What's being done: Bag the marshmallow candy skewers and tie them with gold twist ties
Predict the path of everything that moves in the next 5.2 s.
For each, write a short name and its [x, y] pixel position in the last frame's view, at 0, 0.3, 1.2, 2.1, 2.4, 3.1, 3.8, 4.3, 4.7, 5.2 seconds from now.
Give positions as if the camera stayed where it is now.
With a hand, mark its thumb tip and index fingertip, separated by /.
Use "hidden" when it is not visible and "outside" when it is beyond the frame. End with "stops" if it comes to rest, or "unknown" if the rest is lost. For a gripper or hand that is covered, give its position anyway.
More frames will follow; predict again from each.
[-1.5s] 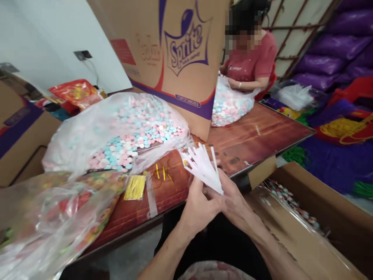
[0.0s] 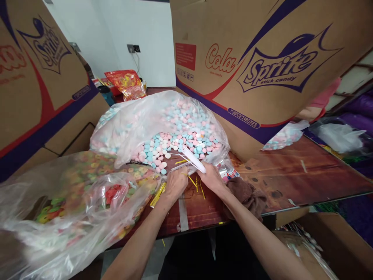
bundle of white sticks: [194, 160] [196, 167] [190, 169] [191, 179] [193, 172] [191, 151] [190, 154] [182, 165] [191, 170] [191, 170]
large clear bag of pastel marshmallows: [160, 132] [164, 135] [172, 139] [172, 139] [172, 139] [172, 139] [172, 139] [172, 139] [170, 139] [173, 136]
left hand: [184, 170]/[186, 173] [187, 181]/[188, 186] [190, 193]/[193, 197] [173, 184]/[179, 187] [169, 188]/[179, 176] [186, 185]/[188, 186] [179, 195]/[191, 185] [184, 197]/[190, 197] [190, 199]/[202, 193] [191, 180]/[196, 179]
right hand: [200, 170]/[196, 168] [204, 178]/[202, 181] [202, 173]/[196, 170] [205, 178]/[200, 176] [206, 177]/[203, 175] [188, 163]/[194, 168] [184, 164]/[184, 168] [184, 175]/[188, 165] [214, 198]/[212, 202] [207, 196]/[204, 180]

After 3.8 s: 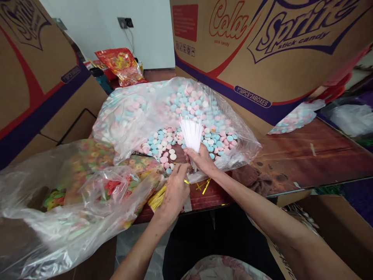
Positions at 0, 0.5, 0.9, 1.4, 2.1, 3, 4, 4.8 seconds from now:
bundle of white sticks: [192, 138] [184, 150] [187, 153] stops
large clear bag of pastel marshmallows: [174, 124] [172, 122] [170, 123] [173, 120] [172, 119] [172, 116] [172, 117] [172, 120]
small bunch of loose gold twist ties: [203, 186] [203, 186] [203, 186] [203, 186] [203, 186] [203, 186] [202, 183] [190, 149]
left hand: [181, 179]/[194, 170] [187, 181]/[192, 181] [192, 183]/[205, 177] [193, 165]/[198, 164] [190, 156]/[187, 146] [174, 142]/[178, 138] [176, 145]/[180, 141] [179, 181]/[190, 176]
right hand: [185, 149]/[186, 153] [186, 161]/[190, 151] [217, 181]/[215, 186] [210, 180]/[207, 165] [184, 185]/[193, 160] [214, 160]/[214, 152] [202, 177]/[201, 177] [188, 144]/[189, 148]

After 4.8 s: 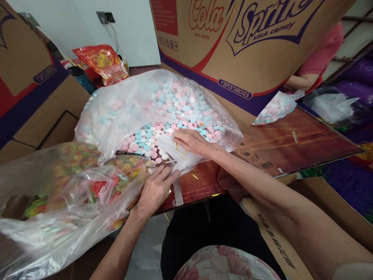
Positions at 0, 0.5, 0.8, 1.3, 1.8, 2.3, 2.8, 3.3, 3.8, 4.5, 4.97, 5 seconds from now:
large clear bag of pastel marshmallows: [157, 117] [157, 117] [159, 117] [162, 117] [165, 119] [167, 120] [165, 119] [162, 121] [160, 130] [170, 125] stops
small bunch of loose gold twist ties: [177, 145] [195, 170] stops
single gold twist tie: [195, 176] [195, 176] [189, 171] [174, 178] [174, 162] [174, 141] [178, 150] [178, 150] [178, 150] [178, 150] hidden hidden
left hand: [168, 177]/[180, 172] [169, 167]/[178, 163] [168, 160]/[177, 157] [169, 154]/[174, 151] [166, 162]/[171, 155] [150, 180]/[155, 178] [153, 177]/[156, 173] [176, 167]/[177, 170] [172, 177]/[175, 182] [182, 158]/[181, 154] [193, 172]/[196, 169] [194, 172]/[196, 170]
right hand: [175, 140]/[177, 144] [196, 155]/[197, 162] [198, 175]/[195, 177] [183, 180]/[179, 182] [180, 180]/[177, 183] [186, 142]/[183, 144] [187, 161]/[193, 167] [188, 180]/[192, 186] [189, 193]/[190, 199] [192, 150]/[190, 143] [188, 153]/[187, 154] [186, 153]/[185, 153]

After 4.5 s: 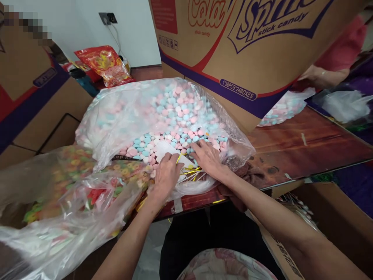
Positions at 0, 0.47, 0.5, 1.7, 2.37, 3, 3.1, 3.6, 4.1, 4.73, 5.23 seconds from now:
blue marshmallow: hidden hidden hidden hidden [195, 152] [186, 168] [185, 167] [174, 161] [173, 161] [178, 167] [201, 161]
single white stick: hidden hidden hidden [221, 146] [214, 158] [197, 158] [197, 162] [191, 171] [187, 173] [186, 177] [212, 171]
left hand: [181, 162]/[181, 158] [193, 178]/[196, 174] [194, 178]/[196, 175] [196, 163]/[198, 158] [198, 154]/[199, 152] [191, 168]/[187, 165] [191, 168]/[187, 166] [177, 161]/[176, 155] [176, 163]/[174, 155] [180, 169]/[180, 162] [183, 170]/[184, 160]
right hand: [192, 153]/[190, 146] [187, 157]/[187, 157] [186, 157]/[185, 157] [220, 153]/[222, 156] [214, 157]/[216, 166] [190, 164]/[192, 163] [190, 164]/[189, 165] [198, 176]/[192, 177] [194, 179]/[186, 176] [187, 179]/[185, 187] [206, 165]/[207, 173]

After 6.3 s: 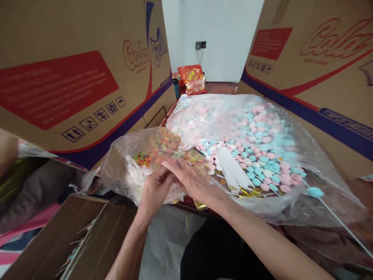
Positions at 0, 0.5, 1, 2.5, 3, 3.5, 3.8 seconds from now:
clear bag of colorful gummy rings: [153, 163] [156, 168] [152, 166] [158, 169] [144, 161] [161, 166] [161, 166]
small clear bag of red candies: [204, 173] [231, 182] [226, 178] stops
handful of colorful gummy rings: hidden hidden hidden [156, 156] [152, 149] [220, 154] [259, 158]
left hand: [177, 173]/[178, 168] [146, 175]/[147, 175] [157, 147]/[159, 148] unknown
right hand: [180, 174]/[165, 163] [227, 173]/[225, 178] [182, 171]/[171, 167] [161, 141]/[158, 143] [155, 133]/[155, 136] [232, 146]/[220, 140] [269, 147]/[256, 144]

